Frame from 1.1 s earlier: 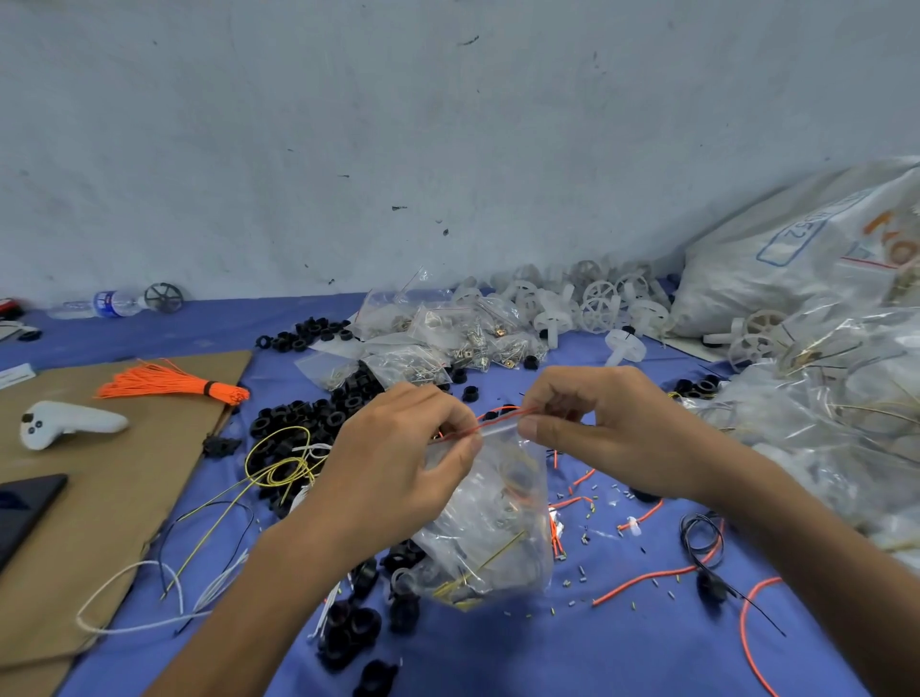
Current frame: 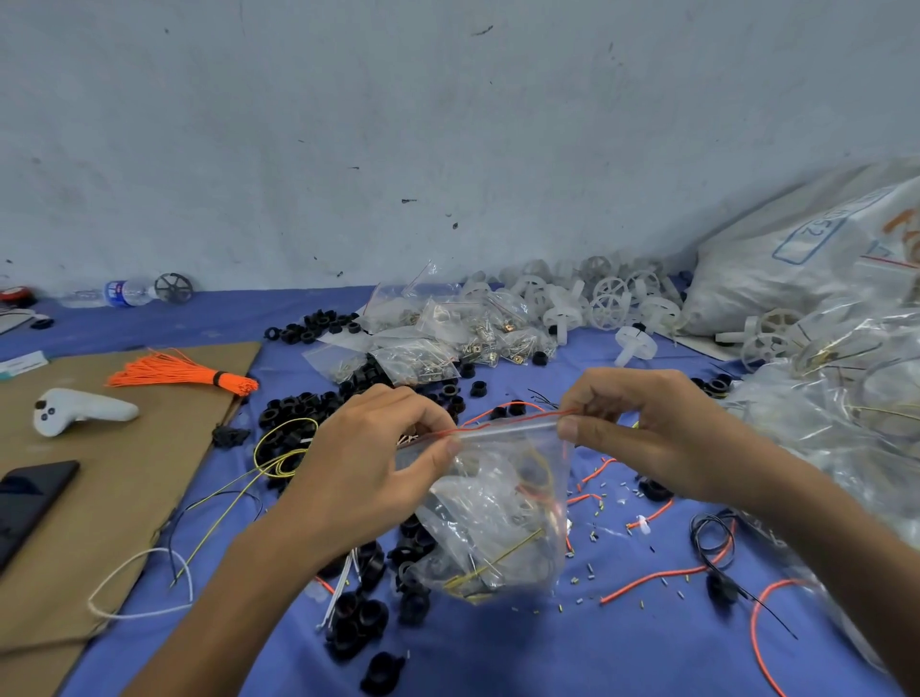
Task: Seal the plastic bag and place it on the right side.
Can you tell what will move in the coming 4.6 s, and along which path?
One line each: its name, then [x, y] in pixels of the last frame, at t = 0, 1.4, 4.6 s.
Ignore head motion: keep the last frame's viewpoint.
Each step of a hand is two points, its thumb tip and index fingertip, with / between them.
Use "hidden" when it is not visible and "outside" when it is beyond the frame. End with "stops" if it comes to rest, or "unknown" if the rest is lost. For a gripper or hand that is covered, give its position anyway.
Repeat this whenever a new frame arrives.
left hand: [458, 442]/[450, 444] [426, 441]/[425, 444] unknown
right hand: [562, 427]/[570, 433] [432, 433]/[440, 429] unknown

